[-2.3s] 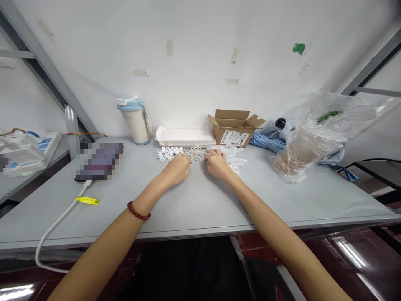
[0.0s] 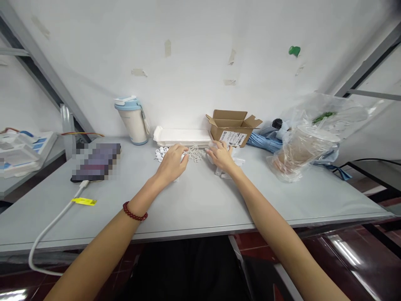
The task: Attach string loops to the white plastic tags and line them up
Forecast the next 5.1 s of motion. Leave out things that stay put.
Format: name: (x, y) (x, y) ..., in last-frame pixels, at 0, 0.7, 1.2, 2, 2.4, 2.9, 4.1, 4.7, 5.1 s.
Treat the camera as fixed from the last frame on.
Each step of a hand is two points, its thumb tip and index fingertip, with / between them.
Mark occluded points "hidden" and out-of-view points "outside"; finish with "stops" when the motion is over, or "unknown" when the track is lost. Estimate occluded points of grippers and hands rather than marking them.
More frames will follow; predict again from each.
white plastic tag: hidden (200, 151) (195, 156) (193, 157) (193, 158) (197, 155) (198, 159) (184, 169) (183, 171)
thin white string loop: (187, 151) (190, 150) (192, 152) (192, 151) (194, 152) (196, 151) (195, 153) hidden hidden
left hand: (187, 155)/(190, 152) (187, 153)/(191, 149) (189, 154)/(194, 153) (190, 155)/(194, 150) (191, 154)/(194, 154) (192, 156)/(198, 152) (197, 167)/(199, 155) (185, 180)/(186, 167) (187, 181)/(185, 169)
right hand: (209, 150)/(207, 151) (197, 155)/(197, 154) (192, 163)/(197, 166) (194, 161)/(195, 163) (192, 161)/(193, 157) (194, 158)/(194, 152) (193, 158)/(194, 156) (187, 170)/(185, 172) (186, 174)/(186, 177)

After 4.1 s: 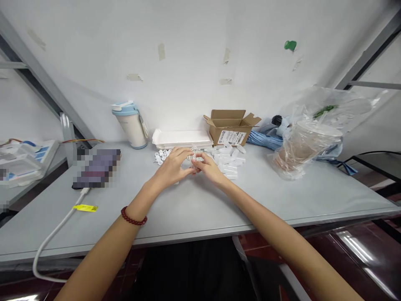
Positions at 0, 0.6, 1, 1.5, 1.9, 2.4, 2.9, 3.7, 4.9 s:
white plastic tag: (195, 161) (181, 171) (181, 174) (181, 174) hidden hidden hidden (178, 178) (178, 178)
thin white string loop: hidden hidden hidden hidden hidden (201, 158) (193, 154) (187, 152) hidden
left hand: (196, 168)/(198, 156) (185, 182)/(185, 169) (186, 183)/(185, 170) (187, 183)/(187, 173) (188, 180)/(190, 171) (188, 177)/(193, 172) (185, 166)/(197, 152) (186, 158)/(189, 155) (210, 182)/(208, 180)
right hand: (192, 160)/(193, 158) (187, 171)/(185, 174) (186, 176)/(186, 179) (185, 177)/(185, 180) (204, 160)/(200, 159) (206, 161)/(200, 161) (201, 161)/(190, 152) (211, 162)/(208, 158) (202, 155)/(200, 150)

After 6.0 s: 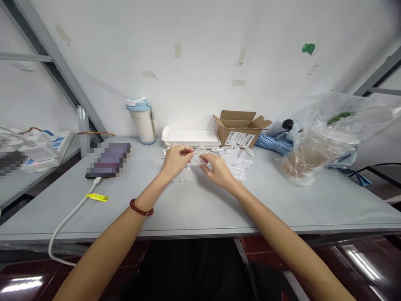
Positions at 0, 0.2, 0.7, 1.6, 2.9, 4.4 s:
left hand: (194, 153)/(195, 152) (192, 153)/(195, 152) (191, 153)/(195, 151) (197, 154)/(202, 153) (203, 174)/(201, 161) (209, 165)/(204, 167)
right hand: (201, 164)/(197, 159) (202, 163)/(198, 158) (201, 163)/(197, 157) (201, 163)/(197, 151) (206, 160)/(201, 160) (222, 165)/(222, 165)

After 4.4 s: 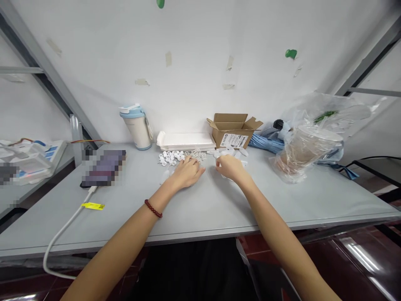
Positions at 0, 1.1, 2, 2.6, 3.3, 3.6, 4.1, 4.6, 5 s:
white plastic tag: hidden (218, 161) (200, 157) (201, 156) (201, 156) (200, 157) (201, 157) (201, 164) (196, 173)
thin white string loop: hidden (191, 154) (195, 157) (198, 153) (201, 150) (200, 150) (200, 152) (201, 156) hidden
left hand: (205, 168)/(200, 170) (192, 154)/(194, 147) (195, 161)/(200, 149) (197, 165)/(203, 154) (196, 162)/(202, 155) (199, 163)/(202, 153) (202, 168)/(204, 154) (202, 169)/(204, 156) (200, 180)/(201, 169)
right hand: (218, 167)/(218, 167) (219, 170)/(220, 166) (199, 160)/(200, 160) (199, 160)/(201, 157) (201, 158)/(203, 155) (200, 159)/(202, 156) (200, 157)/(201, 155) (199, 160)/(199, 162) (198, 172)/(200, 177)

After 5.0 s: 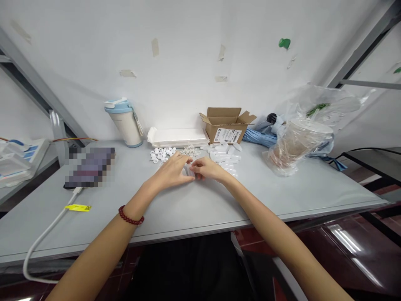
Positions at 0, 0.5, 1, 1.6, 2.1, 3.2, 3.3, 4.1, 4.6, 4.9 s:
white plastic tag: hidden hidden hidden hidden (210, 151) (194, 154) stops
thin white string loop: hidden hidden hidden hidden hidden (182, 155) (184, 154) (191, 151) (191, 149) (190, 146)
left hand: (193, 177)/(194, 166) (193, 182)/(192, 167) (191, 165)/(186, 160) (180, 155)/(186, 157) (177, 159)/(185, 156) (178, 157)/(184, 141) (179, 159)/(187, 144) (186, 162)/(195, 149) (188, 161)/(195, 150) (188, 159)/(192, 151)
right hand: (191, 169)/(192, 173) (191, 172)/(191, 174) (205, 159)/(203, 158) (215, 157)/(214, 155) (212, 155)/(212, 151) (196, 157)/(196, 154) (195, 156)/(195, 154) (193, 159)/(193, 152) (193, 158)/(193, 149) (193, 157)/(194, 152)

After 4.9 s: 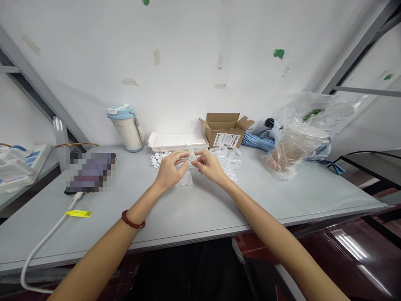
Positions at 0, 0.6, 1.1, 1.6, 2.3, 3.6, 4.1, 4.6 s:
white plastic tag: (192, 156) (193, 161) (192, 163) (193, 168) (193, 174) stops
left hand: (188, 163)/(192, 155) (195, 167)/(195, 153) (196, 171)/(195, 157) (198, 178)/(196, 164) (196, 184)/(195, 177) (192, 161)/(191, 168) (193, 162)/(191, 168) (184, 152)/(187, 148)
right hand: (192, 161)/(194, 156) (194, 161)/(193, 158) (192, 161)/(194, 163) (195, 165)/(196, 170) (192, 175)/(193, 164) (213, 156)/(209, 153) (215, 158)/(210, 161) (212, 162)/(205, 163)

